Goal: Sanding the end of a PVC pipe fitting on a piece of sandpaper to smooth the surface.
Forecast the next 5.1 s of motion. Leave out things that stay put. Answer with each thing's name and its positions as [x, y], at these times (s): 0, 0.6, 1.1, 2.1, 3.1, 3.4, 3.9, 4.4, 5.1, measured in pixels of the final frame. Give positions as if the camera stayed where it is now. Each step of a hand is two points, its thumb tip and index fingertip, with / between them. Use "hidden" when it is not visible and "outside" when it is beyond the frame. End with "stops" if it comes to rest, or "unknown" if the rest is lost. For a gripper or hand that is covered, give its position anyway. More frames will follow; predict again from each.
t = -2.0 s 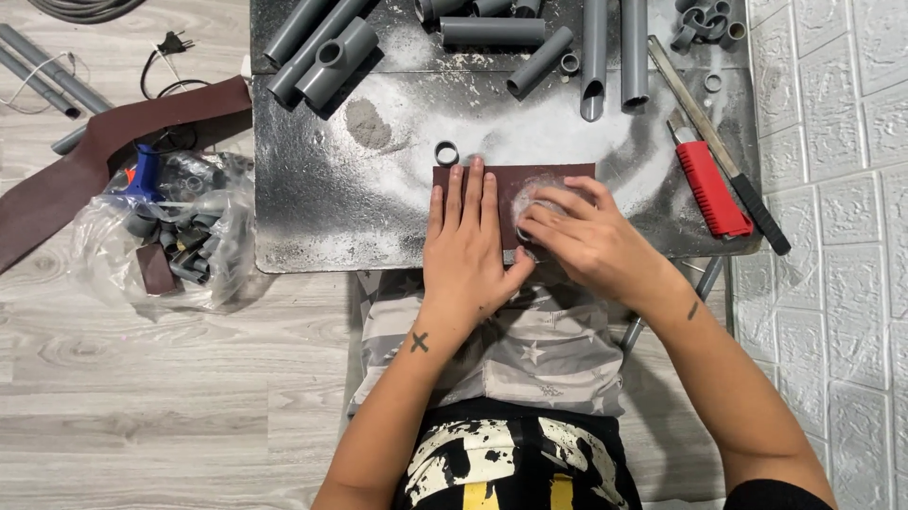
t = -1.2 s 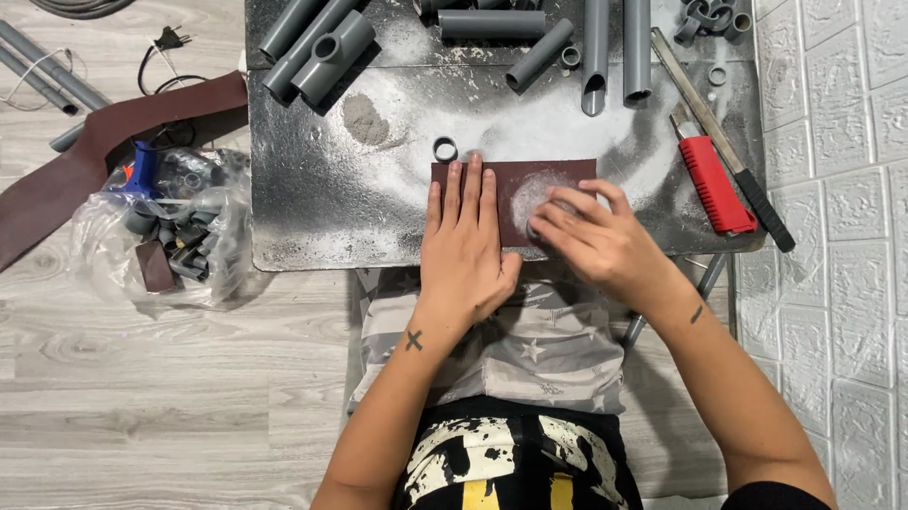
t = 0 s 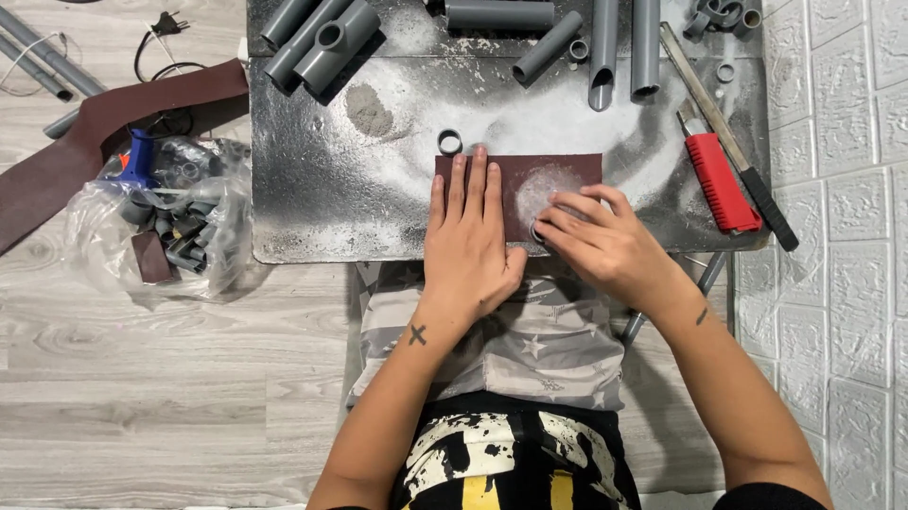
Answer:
short gray PVC pipe ring: [545, 229] [572, 206] [578, 210] [595, 190] [565, 211] [564, 212] [578, 213] [567, 196] [550, 214]
left hand: [510, 251]/[494, 164] [510, 251]/[495, 166] [509, 252]/[495, 166] [510, 251]/[495, 163] [517, 224]/[511, 154] stops
right hand: [549, 231]/[537, 224] [577, 210]/[567, 196] [585, 211]/[573, 200] [597, 204]/[595, 196] [566, 215]/[561, 188] [565, 218]/[556, 195] [572, 218]/[572, 200] [566, 200]/[564, 181] [546, 221]/[546, 198]

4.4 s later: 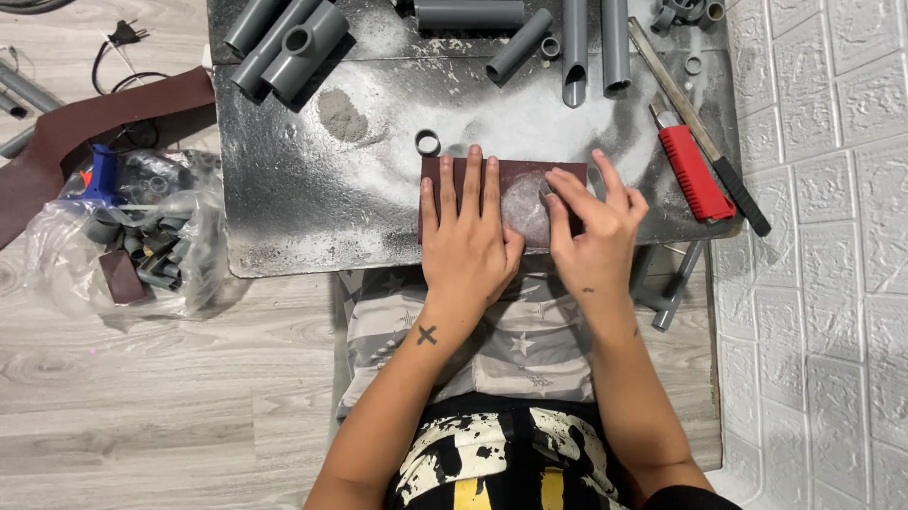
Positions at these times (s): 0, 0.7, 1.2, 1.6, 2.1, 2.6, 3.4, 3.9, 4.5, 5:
short gray PVC pipe ring: [549, 190] [533, 208] [535, 213] [532, 220] [537, 210] [550, 198] [539, 215] [543, 205] [507, 198] [521, 208]
left hand: [501, 222]/[491, 154] [500, 222]/[491, 153] [500, 222]/[490, 153] [499, 221]/[492, 153] [501, 221]/[491, 152] [502, 223]/[491, 154] [502, 221]/[493, 153] [505, 215]/[496, 145] [486, 203]/[462, 135] [501, 207]/[482, 138]
right hand: [548, 194]/[544, 175] [530, 216]/[528, 193] [539, 220]/[531, 188] [532, 224]/[526, 208] [532, 211]/[527, 193] [548, 199]/[543, 184] [537, 215]/[536, 201] [539, 208]/[538, 193] [515, 217]/[499, 184] [535, 229]/[518, 194]

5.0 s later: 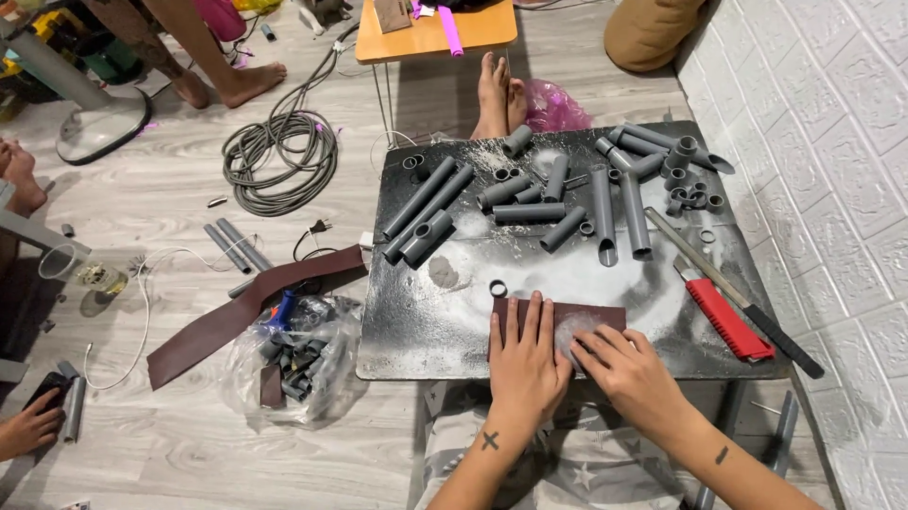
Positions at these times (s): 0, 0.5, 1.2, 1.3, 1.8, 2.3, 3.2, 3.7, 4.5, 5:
right hand: [592, 373]/[575, 343] [586, 357]/[571, 329] [586, 348]/[564, 339] [577, 338]/[556, 332] [575, 339]/[555, 334] [590, 335]/[567, 324] [596, 348]/[573, 332] [584, 352]/[560, 338] [580, 345]/[558, 333] [592, 339]/[571, 325]

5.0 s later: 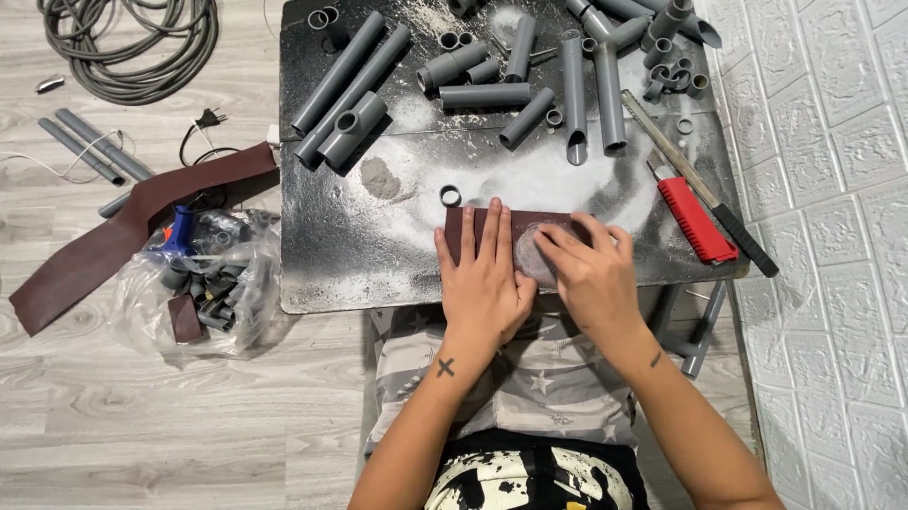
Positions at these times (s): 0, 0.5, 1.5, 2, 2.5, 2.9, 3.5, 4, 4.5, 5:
right hand: [556, 249]/[533, 234] [555, 266]/[533, 250] [551, 249]/[526, 235] [562, 261]/[538, 244] [546, 262]/[522, 248] [548, 257]/[524, 244] [554, 265]/[531, 251] [545, 256]/[520, 246] [555, 256]/[532, 239] [553, 264]/[530, 253]

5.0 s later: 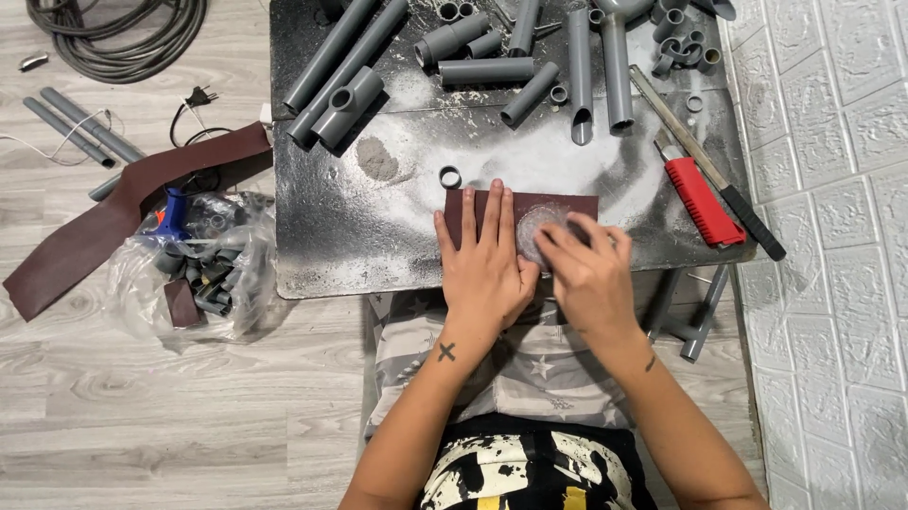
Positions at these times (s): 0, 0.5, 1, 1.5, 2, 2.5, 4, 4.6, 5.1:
short gray PVC pipe ring: hidden hidden hidden hidden hidden hidden [542, 228] [599, 232] [602, 263]
left hand: [518, 262]/[508, 188] [518, 262]/[507, 188] [518, 263]/[508, 189] [518, 262]/[508, 188] [520, 262]/[509, 189] [520, 265]/[509, 189] [519, 262]/[508, 188] [519, 230]/[513, 241] [602, 308]/[619, 201]
right hand: [557, 247]/[533, 236] [545, 241]/[521, 231] [556, 233]/[535, 217] [554, 252]/[534, 236] [547, 247]/[523, 232] [562, 236]/[539, 219] [544, 230]/[530, 216] [599, 244]/[612, 216] [600, 281]/[619, 248]

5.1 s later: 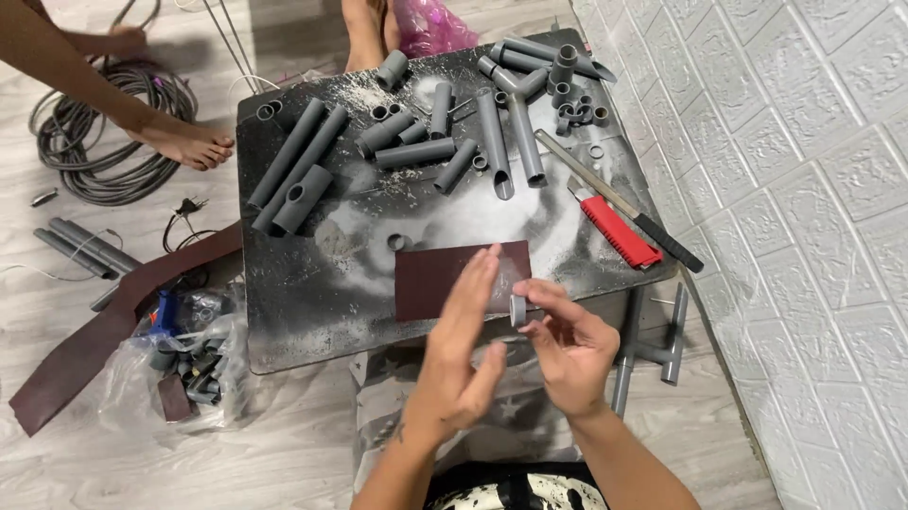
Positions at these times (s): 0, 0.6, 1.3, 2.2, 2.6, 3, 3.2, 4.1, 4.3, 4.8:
short gray PVC pipe ring: [518, 310] [528, 298] [514, 315] [500, 280] [479, 274] [480, 274] [482, 274] [477, 276] stops
left hand: [506, 350]/[497, 259] [524, 357]/[520, 287] [507, 317]/[503, 303] [449, 313]/[449, 281] [472, 308]/[442, 264] stops
right hand: [521, 327]/[528, 295] [534, 314]/[539, 285] [522, 328]/[523, 300] [501, 285]/[487, 262] [480, 282]/[469, 256] [480, 283]/[469, 260] [483, 282]/[473, 258] [479, 284]/[467, 259] [481, 280]/[469, 255] [476, 288]/[465, 265]

